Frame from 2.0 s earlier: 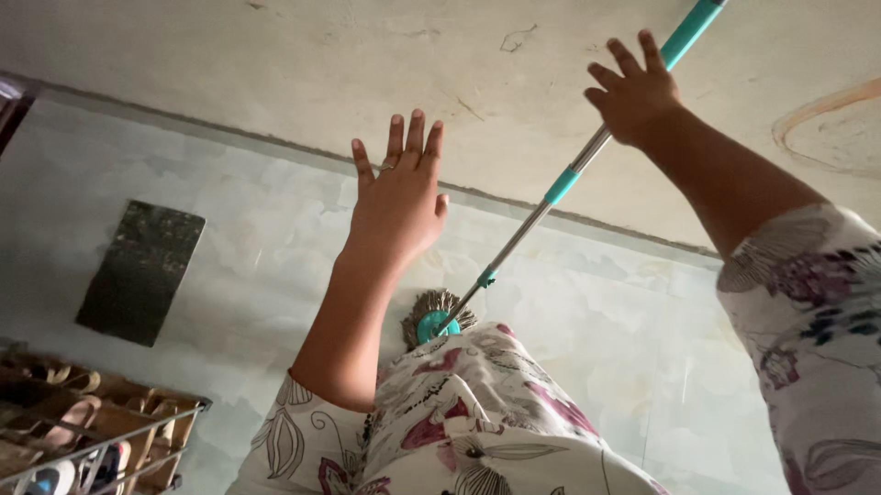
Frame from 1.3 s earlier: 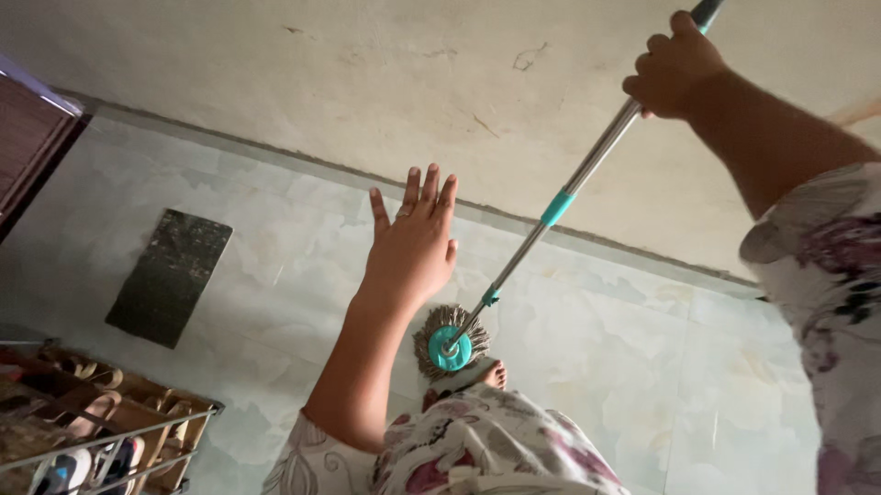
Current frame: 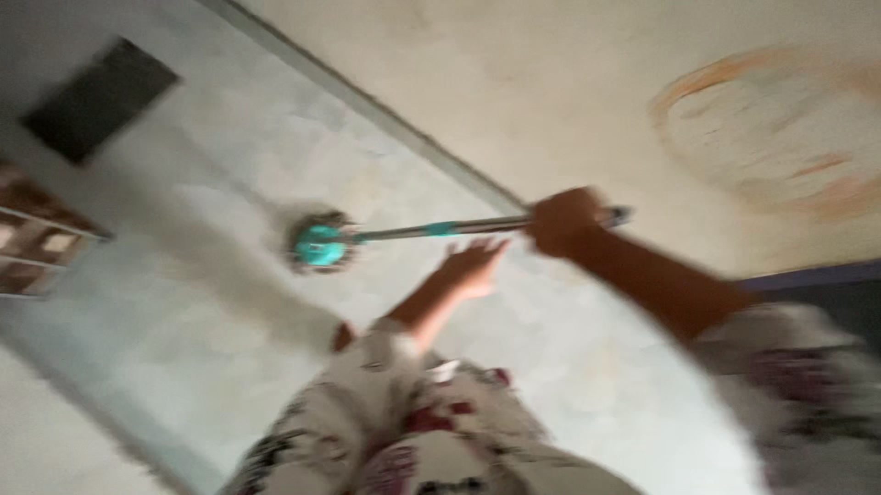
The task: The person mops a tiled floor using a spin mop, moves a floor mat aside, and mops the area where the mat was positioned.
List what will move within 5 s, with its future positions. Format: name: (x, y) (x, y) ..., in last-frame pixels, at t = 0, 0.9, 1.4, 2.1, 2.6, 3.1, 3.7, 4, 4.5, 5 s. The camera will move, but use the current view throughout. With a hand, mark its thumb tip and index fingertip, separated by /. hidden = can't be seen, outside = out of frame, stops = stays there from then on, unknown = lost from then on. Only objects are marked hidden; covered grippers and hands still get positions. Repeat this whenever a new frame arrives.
teal spin mop with metal handle: (440, 228) (220, 198) (161, 213) (248, 309) (169, 323) (90, 333) (170, 448) (171, 483) (93, 436) (128, 409)
left hand: (485, 281)/(505, 241) (281, 214)/(274, 209) (211, 233)/(204, 231) (320, 320)/(312, 310) (241, 339)/(229, 336) (152, 348)/(148, 351) (232, 492)/(222, 480) outside/(235, 492) (140, 483)/(139, 465) (186, 444)/(183, 434)
right hand: (530, 235)/(554, 234) (284, 221)/(287, 220) (201, 236)/(216, 247) (297, 323)/(302, 319) (213, 333)/(209, 337) (97, 369)/(94, 371) (220, 493)/outside outside outside (172, 465)/(165, 458)

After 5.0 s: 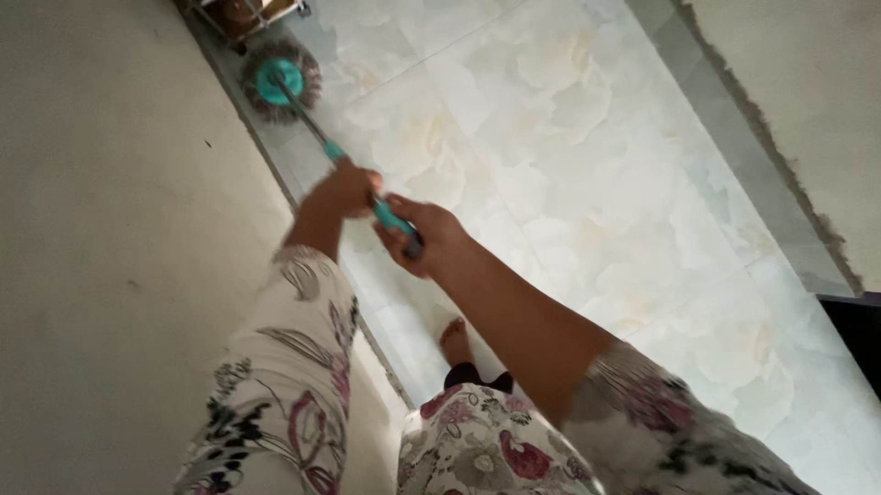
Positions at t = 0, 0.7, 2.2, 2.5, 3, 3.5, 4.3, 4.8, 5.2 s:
teal spin mop with metal handle: (333, 151) (582, 312) (755, 269) (727, 225) (622, 24) (773, 131) (842, 139) outside (835, 42)
left hand: (370, 209)/(371, 198) (617, 351)/(617, 336) (809, 313)/(790, 301) (754, 276)/(745, 261) (612, 100)/(612, 92) (778, 200)/(764, 188) (861, 185)/(846, 176) (735, 9)/(735, 4) (789, 123)/(793, 110)
right hand: (394, 204)/(387, 196) (716, 372)/(698, 374) outside outside/(861, 293) (694, 88)/(682, 87) outside outside outside outside

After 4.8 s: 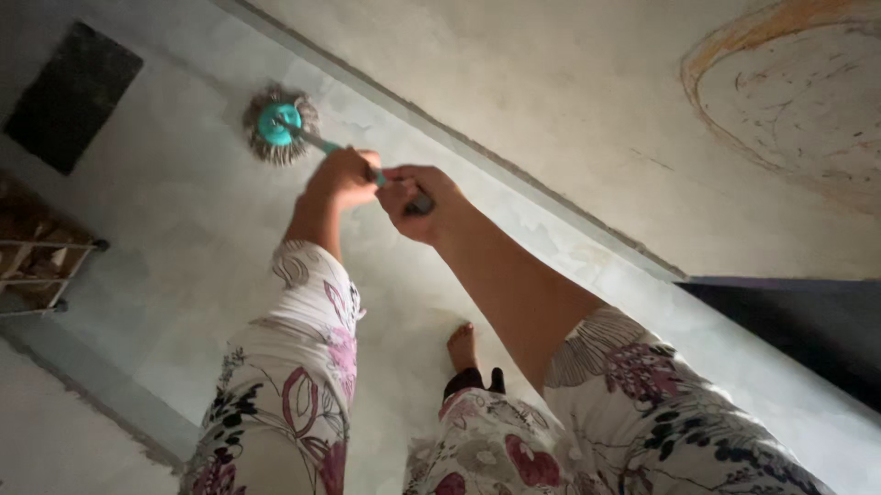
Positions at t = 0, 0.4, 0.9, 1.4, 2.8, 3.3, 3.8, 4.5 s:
teal spin mop with metal handle: (329, 147) (455, 185) (692, 363) (836, 455) (696, 412) (747, 461) (413, 290) (643, 474)
left hand: (372, 180)/(371, 173) (488, 232)/(484, 220) (738, 396)/(729, 385) outside/(873, 491) (778, 451)/(745, 426) (834, 476)/(786, 455) (460, 314)/(453, 299) (734, 494)/(713, 479)
right hand: (389, 169)/(397, 180) (530, 242)/(529, 255) (879, 463)/(877, 483) outside outside outside (487, 349)/(483, 334) outside

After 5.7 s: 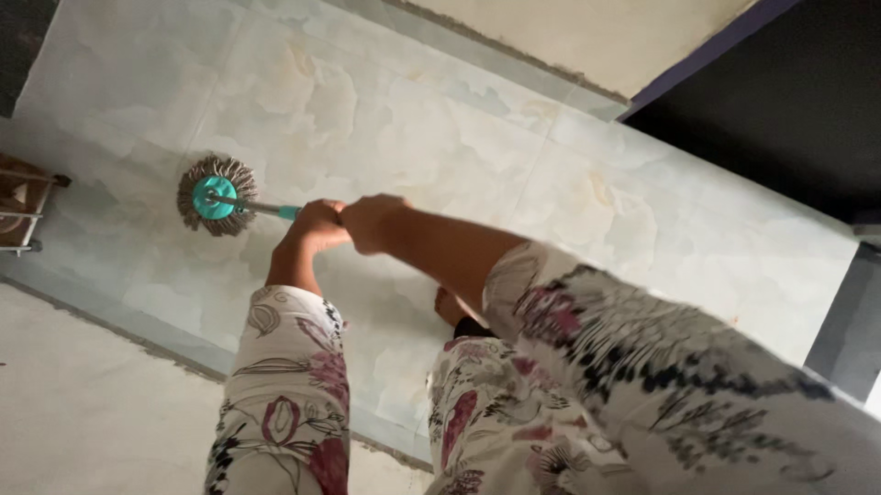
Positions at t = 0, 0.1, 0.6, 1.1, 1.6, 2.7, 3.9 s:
teal spin mop with metal handle: (288, 212) (298, 214) (556, 280) (552, 306) (245, 284) (478, 442) (231, 414)
left hand: (359, 234)/(344, 226) (368, 237)/(357, 224) (646, 272)/(622, 272) (635, 294)/(617, 289) (308, 282)/(305, 270) (578, 422)/(554, 416) (303, 410)/(300, 392)
right hand: (368, 240)/(357, 228) (387, 242)/(375, 232) (748, 286)/(663, 276) (730, 333)/(655, 308) (389, 304)/(359, 291) (612, 442)/(570, 415) (299, 450)/(292, 441)

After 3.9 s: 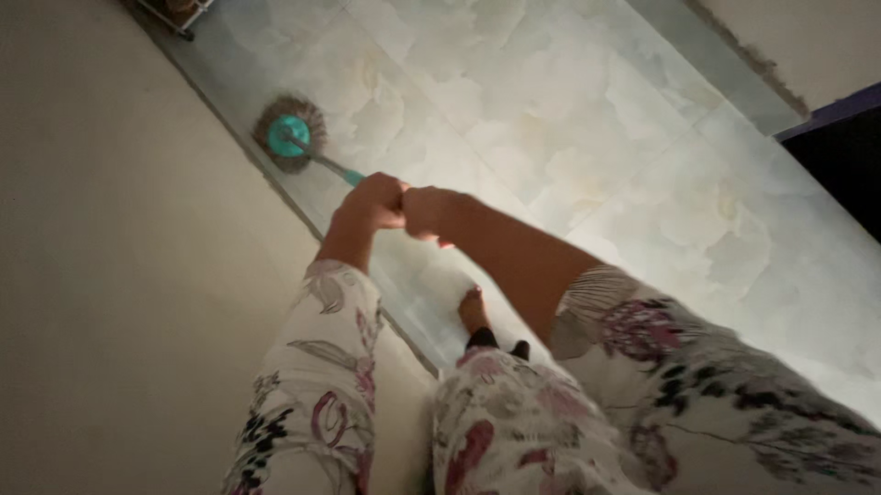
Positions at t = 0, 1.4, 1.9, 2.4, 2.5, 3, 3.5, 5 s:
teal spin mop with metal handle: (352, 177) (376, 202) (534, 234) (685, 260) (642, 227) (525, 87) (752, 160) outside
left hand: (402, 218)/(403, 205) (422, 240)/(424, 228) (601, 267)/(591, 260) (771, 277)/(756, 271) (724, 251)/(700, 244) (567, 135)/(564, 135) (796, 206)/(787, 208) outside
right hand: (403, 229)/(394, 226) (429, 235)/(424, 221) (649, 251)/(652, 222) (875, 264)/(874, 237) (788, 235)/(795, 209) (605, 118)/(612, 104) outside outside

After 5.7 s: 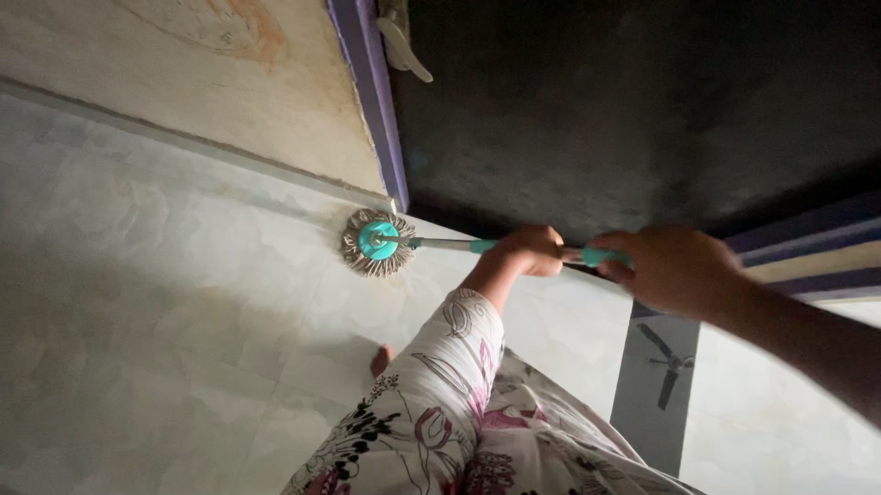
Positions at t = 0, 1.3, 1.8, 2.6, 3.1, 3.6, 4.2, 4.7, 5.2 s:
teal spin mop with metal handle: (482, 246) (528, 246) (547, 257) (368, 292) (472, 258) (345, 301) (159, 344) (386, 344) (426, 405)
left hand: (556, 260)/(554, 264) (620, 254)/(591, 263) (639, 269)/(606, 269) (429, 296)/(418, 294) (542, 246)/(544, 242) (427, 307)/(417, 307) (234, 336)/(227, 340) (460, 324)/(454, 323) (514, 375)/(499, 371)
right hand: (600, 264)/(595, 243) (680, 267)/(652, 239) (674, 306)/(648, 261) (465, 315)/(434, 299) (636, 233)/(580, 226) (450, 335)/(425, 307) (235, 364)/(224, 346) (513, 350)/(476, 330) (601, 434)/(550, 404)

